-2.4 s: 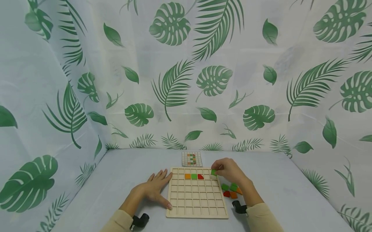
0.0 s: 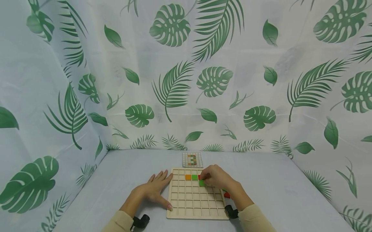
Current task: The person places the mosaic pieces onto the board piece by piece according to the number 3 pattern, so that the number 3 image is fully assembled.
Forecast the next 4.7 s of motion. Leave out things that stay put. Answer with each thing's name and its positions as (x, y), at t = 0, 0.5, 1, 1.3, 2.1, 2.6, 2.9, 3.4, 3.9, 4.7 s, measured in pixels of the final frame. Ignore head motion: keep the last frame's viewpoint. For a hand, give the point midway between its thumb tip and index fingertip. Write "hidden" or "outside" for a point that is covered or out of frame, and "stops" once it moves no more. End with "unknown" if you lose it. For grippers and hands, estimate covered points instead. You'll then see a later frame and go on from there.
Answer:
right hand: (208, 181) (208, 183) (208, 183) (207, 184) (207, 182) (210, 174) (214, 172) (222, 172) (230, 174) (237, 179)

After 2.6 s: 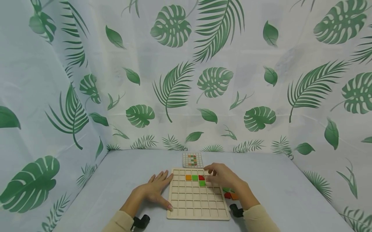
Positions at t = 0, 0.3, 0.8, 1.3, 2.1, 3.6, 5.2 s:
green square mosaic tile: hidden hidden (236, 186) (236, 186) (236, 186) (235, 184) (220, 174)
right hand: (210, 174) (215, 172) (223, 172) (230, 174) (238, 180) (241, 184) (226, 172)

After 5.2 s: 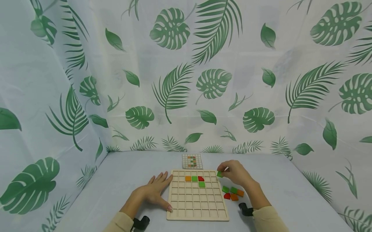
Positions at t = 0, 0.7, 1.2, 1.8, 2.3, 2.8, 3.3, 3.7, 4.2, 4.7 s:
green square mosaic tile: (220, 175) (213, 176) (210, 178) (206, 182) (203, 185) (202, 187) (201, 187) (200, 185) (216, 177) (226, 184)
right hand: (225, 173) (219, 174) (215, 176) (212, 180) (209, 184) (208, 185) (208, 185) (206, 184) (220, 175) (232, 181)

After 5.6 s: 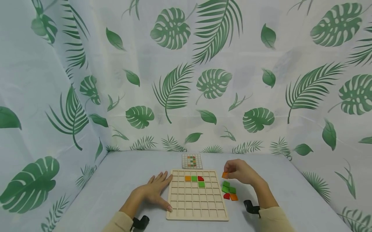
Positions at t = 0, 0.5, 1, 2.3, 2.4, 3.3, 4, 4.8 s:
green square mosaic tile: (226, 184) hidden hidden (226, 184) (226, 184) (224, 182) (213, 177) (202, 184)
orange square mosaic tile: (225, 175) (203, 186) (202, 191) stops
right hand: (231, 176) (209, 185) (209, 185) (229, 182) (230, 183) (230, 181) (219, 174) (208, 180)

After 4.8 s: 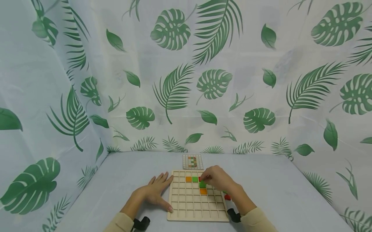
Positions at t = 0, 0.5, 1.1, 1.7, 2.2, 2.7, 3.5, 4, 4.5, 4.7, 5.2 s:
green square mosaic tile: (202, 184) (198, 189) (197, 191) stops
right hand: (208, 181) (203, 186) (202, 188) (202, 189) (201, 191) (212, 180) (226, 183) (230, 187) (231, 190) (231, 189) (230, 186)

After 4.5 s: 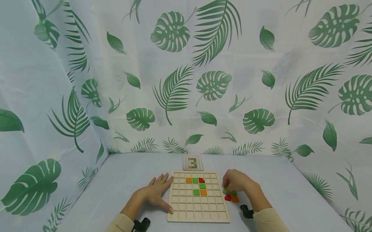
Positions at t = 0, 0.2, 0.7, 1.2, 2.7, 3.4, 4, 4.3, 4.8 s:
green square mosaic tile: (226, 191) (225, 190) (224, 187) (222, 182) (205, 189) (205, 196) (204, 199) stops
right hand: (231, 190) (231, 190) (230, 186) (227, 180) (211, 189) (210, 194) (209, 196) stops

